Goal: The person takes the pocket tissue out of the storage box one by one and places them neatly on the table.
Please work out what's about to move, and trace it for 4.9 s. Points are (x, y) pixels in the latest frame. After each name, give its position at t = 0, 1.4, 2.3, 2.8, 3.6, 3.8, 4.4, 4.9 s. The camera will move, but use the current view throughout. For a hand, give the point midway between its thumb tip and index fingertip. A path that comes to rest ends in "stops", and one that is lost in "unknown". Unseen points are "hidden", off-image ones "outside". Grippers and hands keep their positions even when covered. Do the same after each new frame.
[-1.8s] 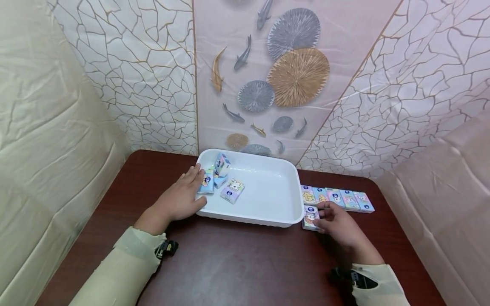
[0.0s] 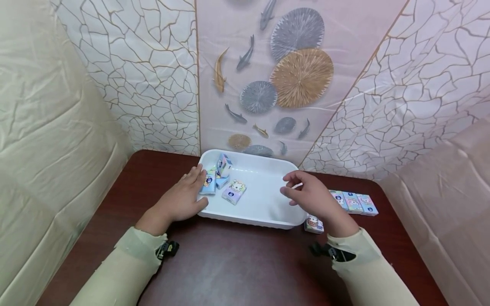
light blue tissue pack with white cartoon: (224, 165) (226, 165) (226, 165) (231, 168) (233, 171) (236, 170) (249, 170) (259, 177)
right hand: (286, 185) (235, 152) (232, 160) (237, 164) (239, 166) (242, 164) (257, 164) (268, 171)

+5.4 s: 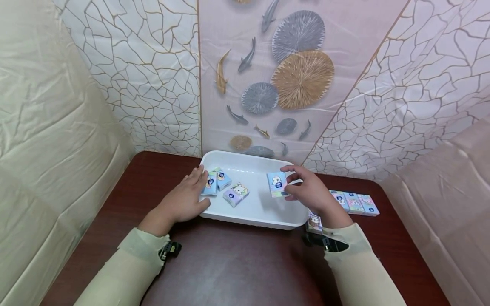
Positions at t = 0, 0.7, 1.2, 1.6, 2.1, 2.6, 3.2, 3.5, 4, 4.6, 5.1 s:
light blue tissue pack with white cartoon: (278, 184) (300, 195) (325, 204) (334, 212) (336, 219) (333, 220) stops
right hand: (286, 178) (308, 189) (331, 198) (341, 205) (344, 212) (341, 214) (341, 214) (341, 213) (346, 206) (318, 195) (291, 190)

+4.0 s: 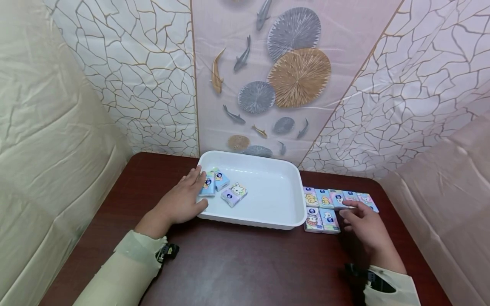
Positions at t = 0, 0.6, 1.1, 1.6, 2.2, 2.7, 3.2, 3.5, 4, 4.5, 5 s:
purple tissue pack: (234, 194) (234, 194) (234, 194) (234, 194) (234, 194) (234, 194) (234, 195) (234, 195) (235, 195) (241, 193) (253, 181)
right hand: (345, 205) (317, 194) (289, 189) (268, 184) (249, 178) (239, 183) (239, 191) (239, 192) (242, 194) (249, 189) (261, 178)

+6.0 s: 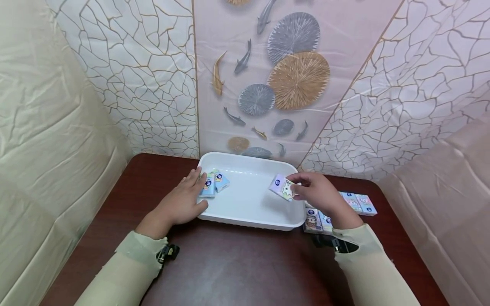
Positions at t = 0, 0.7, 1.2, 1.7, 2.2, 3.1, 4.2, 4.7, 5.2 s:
purple tissue pack: (283, 187) (312, 202) (329, 213) (341, 217) (348, 220) stops
right hand: (293, 184) (321, 198) (340, 210) (351, 215) (360, 218) (358, 223) (356, 224) (356, 224) (361, 217)

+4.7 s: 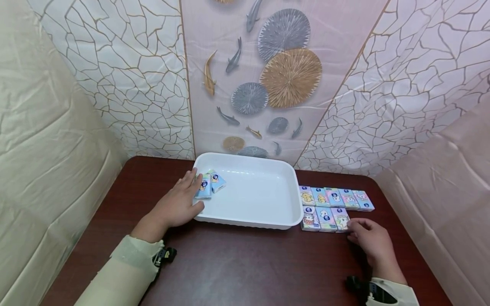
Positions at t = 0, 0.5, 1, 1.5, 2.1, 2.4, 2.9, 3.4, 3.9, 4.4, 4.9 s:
right hand: (354, 220) (358, 213) (334, 203) (304, 195) (271, 190) (258, 185) (239, 172) (226, 170) (220, 173) (217, 174) (221, 180)

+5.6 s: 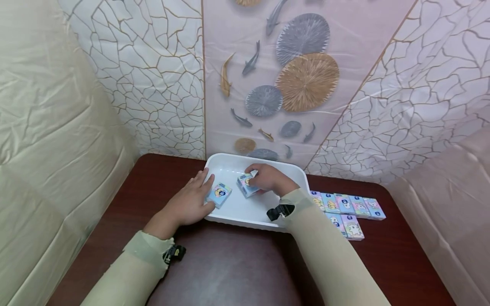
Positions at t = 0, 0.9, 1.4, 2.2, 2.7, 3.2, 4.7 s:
blue tissue pack with yellow cartoon: (248, 184) (280, 185) (306, 190) (346, 207) (367, 219) (372, 225) (369, 227)
right hand: (251, 178) (284, 180) (308, 184) (350, 200) (371, 210) (376, 217) (369, 211)

